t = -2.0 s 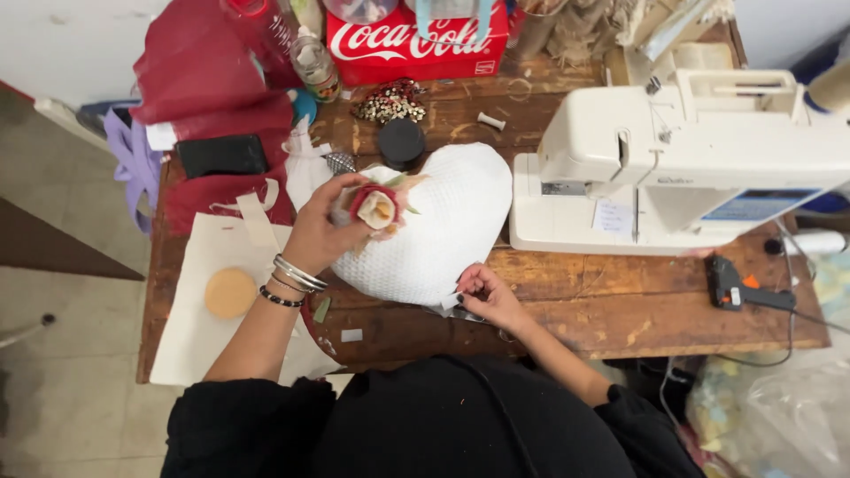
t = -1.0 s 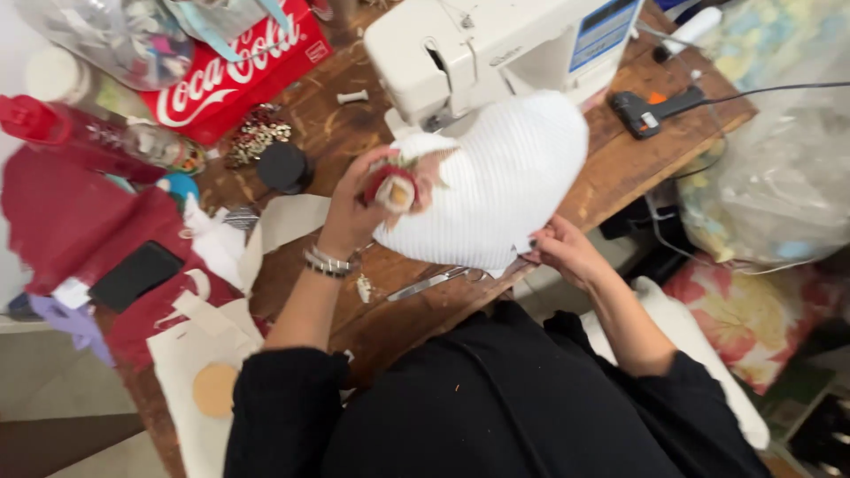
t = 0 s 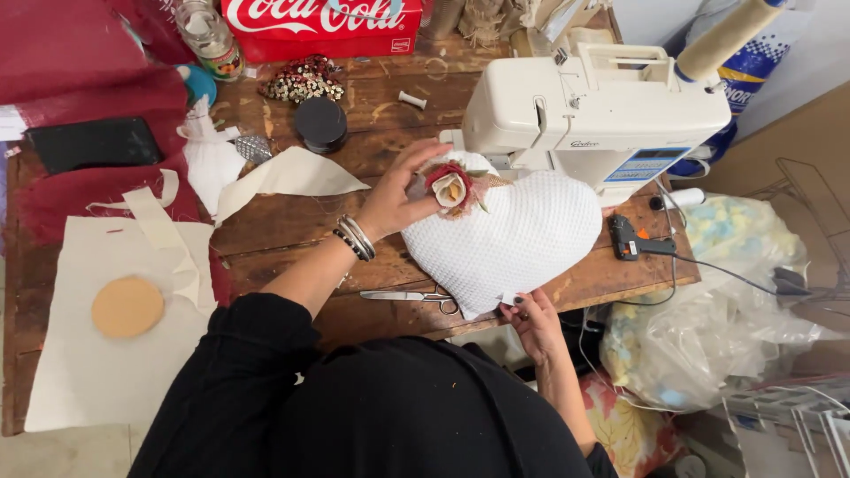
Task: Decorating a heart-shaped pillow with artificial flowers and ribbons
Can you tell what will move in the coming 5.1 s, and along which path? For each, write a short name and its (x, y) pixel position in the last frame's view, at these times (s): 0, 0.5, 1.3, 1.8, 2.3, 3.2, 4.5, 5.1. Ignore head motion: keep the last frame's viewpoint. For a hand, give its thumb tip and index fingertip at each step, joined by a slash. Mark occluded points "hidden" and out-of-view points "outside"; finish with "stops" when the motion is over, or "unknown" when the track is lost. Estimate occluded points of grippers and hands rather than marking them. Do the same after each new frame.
white heart-shaped pillow: (502, 242) (503, 242) (480, 265) (471, 257) (488, 256) (485, 234) (485, 227) (486, 222)
red and pink artificial flower bunch: (452, 190) (475, 191) (427, 199) (313, 238) (312, 259) stops
small white ribbon strip: (509, 299) (508, 300) (538, 299) (475, 220) (396, 194) (413, 180) (428, 169) (432, 150)
left hand: (449, 208)/(447, 150) (458, 202)/(458, 162) (439, 206)/(443, 162) (323, 238)/(312, 204) (411, 247)/(403, 241) (422, 222)/(413, 224) (389, 209)/(390, 203) (426, 201)/(429, 197)
right hand: (515, 299)/(519, 286) (515, 299)/(520, 287) (549, 299)/(556, 280) (485, 215)/(482, 211) (401, 188)/(403, 186) (423, 174)/(424, 170) (441, 167)/(441, 165) (446, 151)/(446, 151)

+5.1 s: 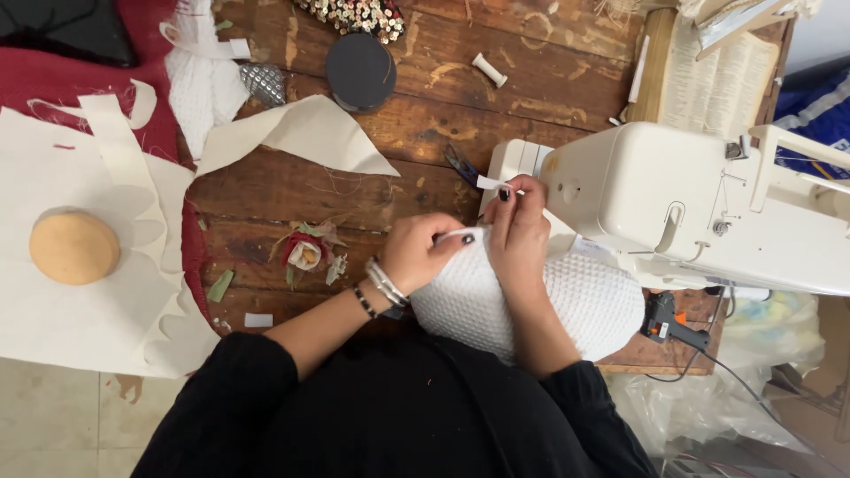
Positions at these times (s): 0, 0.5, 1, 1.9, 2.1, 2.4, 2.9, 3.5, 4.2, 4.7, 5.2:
white heart-shaped pillow: (523, 300) (526, 300) (524, 307) (531, 314) (527, 309) (521, 307) (498, 299) (505, 303) stops
red and pink artificial flower bunch: (307, 252) (307, 252) (307, 252) (307, 252) (307, 252) (307, 252) (307, 252) (307, 252) (329, 273) (470, 296) (467, 290)
small white ribbon strip: (491, 183) (456, 194) (468, 198) (513, 299) (529, 312) (533, 313) (499, 309) (551, 337) (563, 349) (552, 365) (540, 358)
left hand: (460, 236)/(465, 229) (434, 262)/(432, 248) (425, 265)/(423, 248) (421, 255)/(433, 263) (429, 255)/(444, 254) (421, 287)/(436, 274) (391, 269)/(422, 264) (319, 301)/(302, 270) (340, 292)/(322, 234) (465, 314)/(481, 263) (456, 301)/(485, 260)
right hand: (509, 193)/(509, 191) (474, 198)/(478, 194) (486, 200)/(490, 195) (530, 317)/(532, 318) (543, 340)/(547, 336) (542, 336)/(542, 336) (511, 332)/(511, 328) (561, 349)/(567, 345) (578, 359)/(582, 358) (565, 371)/(567, 368) (552, 366)/(560, 361)

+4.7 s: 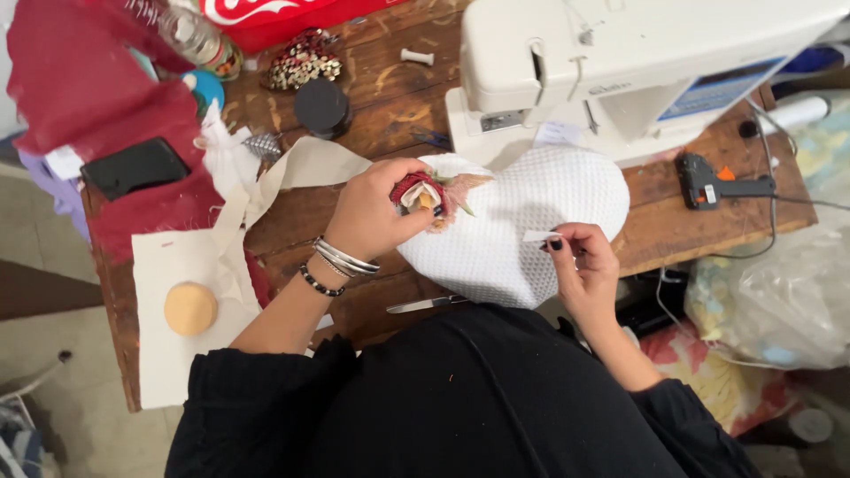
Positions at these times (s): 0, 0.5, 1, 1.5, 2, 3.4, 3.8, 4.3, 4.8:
red and pink artificial flower bunch: (425, 198) (427, 198) (432, 193) (426, 205) (432, 204) (424, 203) (433, 199) (443, 194) (432, 203)
small white ribbon strip: (539, 236) (531, 238) (464, 214) (552, 246) (621, 272) (646, 239) (496, 205) (495, 199) (494, 192)
left hand: (433, 218)/(426, 171) (428, 215)/(433, 171) (427, 221)/(404, 202) (437, 237)/(390, 179) (432, 233)/(396, 178) (410, 233)/(402, 156) (440, 221)/(435, 171) (447, 218)/(441, 162) (413, 246)/(381, 165)
right hand: (552, 236)/(555, 234) (545, 241)/(552, 235) (477, 221)/(472, 186) (475, 204)/(445, 185) (623, 259)/(630, 229) (664, 238)/(664, 217) (506, 201)/(500, 181) (482, 194)/(469, 180) (507, 191)/(490, 172)

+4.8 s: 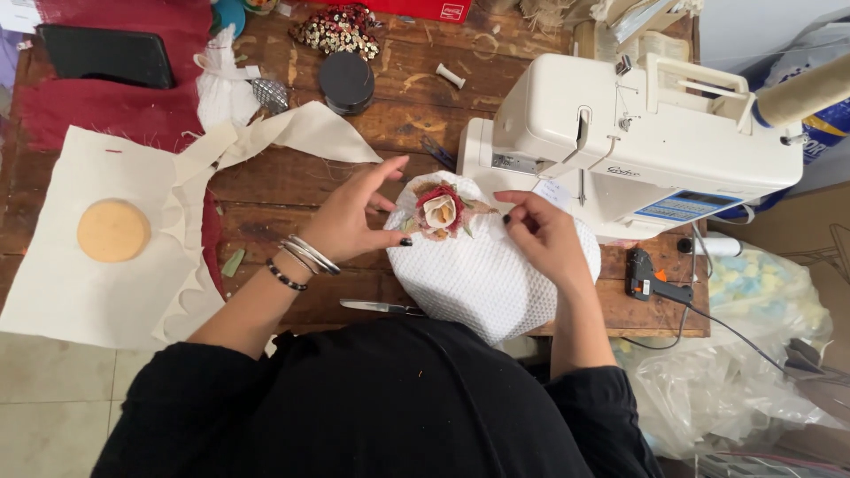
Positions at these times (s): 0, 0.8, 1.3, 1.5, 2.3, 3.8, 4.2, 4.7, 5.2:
white heart-shaped pillow: (489, 263) (492, 269) (367, 185) (345, 130) (349, 156) (358, 157) stops
red and pink artificial flower bunch: (441, 210) (451, 207) (255, 160) (217, 101) (268, 84) (273, 97) (285, 115) (282, 100) (256, 102)
small white ribbon strip: (495, 220) (576, 296) (475, 206) (448, 126) (339, 174) (349, 177) (350, 178) (351, 177) (369, 159)
left hand: (408, 243)/(405, 156) (448, 242)/(445, 185) (272, 194)/(250, 124) (240, 138)/(201, 58) (285, 118)/(263, 77) (286, 103)/(265, 69) (295, 112)/(282, 98) (294, 109)/(271, 80) (221, 69)/(250, 62)
right hand: (508, 224)/(498, 201) (592, 294)/(590, 295) (492, 207)/(492, 208) (460, 126)/(460, 132) (352, 172)/(349, 170) (359, 176)/(356, 173) (358, 174)/(357, 172) (363, 176)/(361, 172) (384, 152)/(382, 150)

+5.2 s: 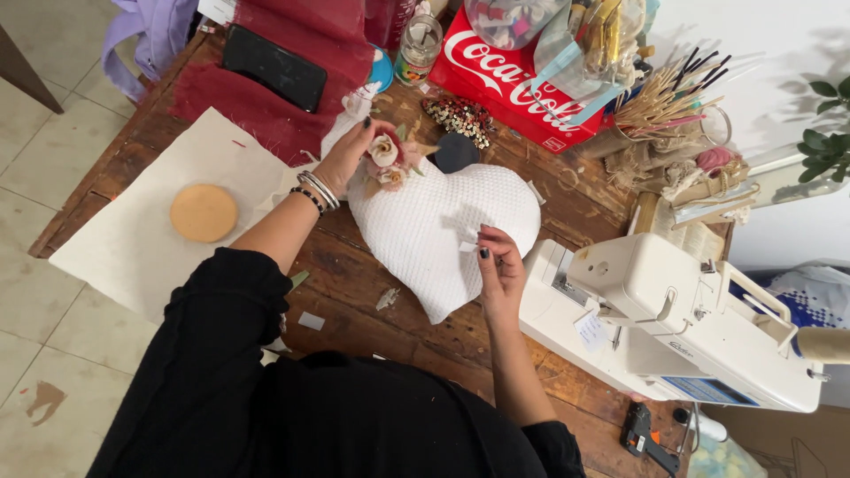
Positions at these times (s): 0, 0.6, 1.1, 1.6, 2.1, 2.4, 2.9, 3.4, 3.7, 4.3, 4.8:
white heart-shaped pillow: (442, 232) (442, 232) (449, 239) (459, 225) (436, 258) (425, 277) stops
red and pink artificial flower bunch: (389, 159) (401, 155) (396, 163) (413, 185) (396, 203) (370, 224) (363, 218) (363, 218) (363, 218) (366, 214) (426, 259)
small white ribbon strip: (469, 247) (463, 250) (486, 278) (448, 293) (446, 333) (453, 362) (481, 359) (480, 357) (480, 356) (457, 360) (464, 371)
left hand: (377, 125)/(396, 125) (407, 146)/(413, 127) (409, 159)/(404, 149) (415, 198)/(423, 152) (401, 198)/(407, 173) (357, 191)/(381, 192) (326, 170)/(379, 193) (338, 177)/(377, 191) (361, 206)/(374, 196) (372, 227)/(370, 195) (419, 270)/(432, 236)
right hand: (485, 247)/(483, 245) (476, 251)/(474, 245) (499, 281)/(495, 285) (465, 292)/(462, 292) (456, 331)/(454, 330) (468, 358)/(467, 357) (497, 362)/(495, 358) (495, 357)/(495, 355) (494, 357)/(493, 353) (471, 361)/(469, 354) (477, 369)/(474, 362)

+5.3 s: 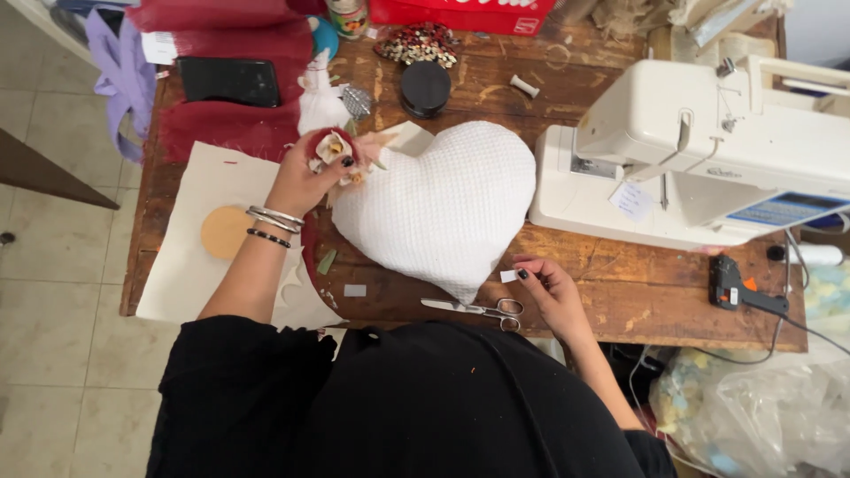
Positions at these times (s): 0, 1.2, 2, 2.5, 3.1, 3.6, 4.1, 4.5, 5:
red and pink artificial flower bunch: (339, 154) (358, 163) (329, 162) (324, 159) (258, 155) (315, 159) (361, 164) (345, 161) (339, 154)
small white ribbon strip: (510, 276) (468, 266) (461, 261) stops
left hand: (350, 167)/(340, 135) (377, 180)/(358, 140) (332, 153)/(345, 137) (343, 169)/(326, 139) (240, 167)/(274, 166) (328, 174)/(322, 159) (364, 179)/(350, 154) (354, 173)/(345, 160) (350, 166)/(337, 142)
right hand: (521, 269)/(516, 264) (477, 260)/(472, 258) (470, 255)/(466, 253) stops

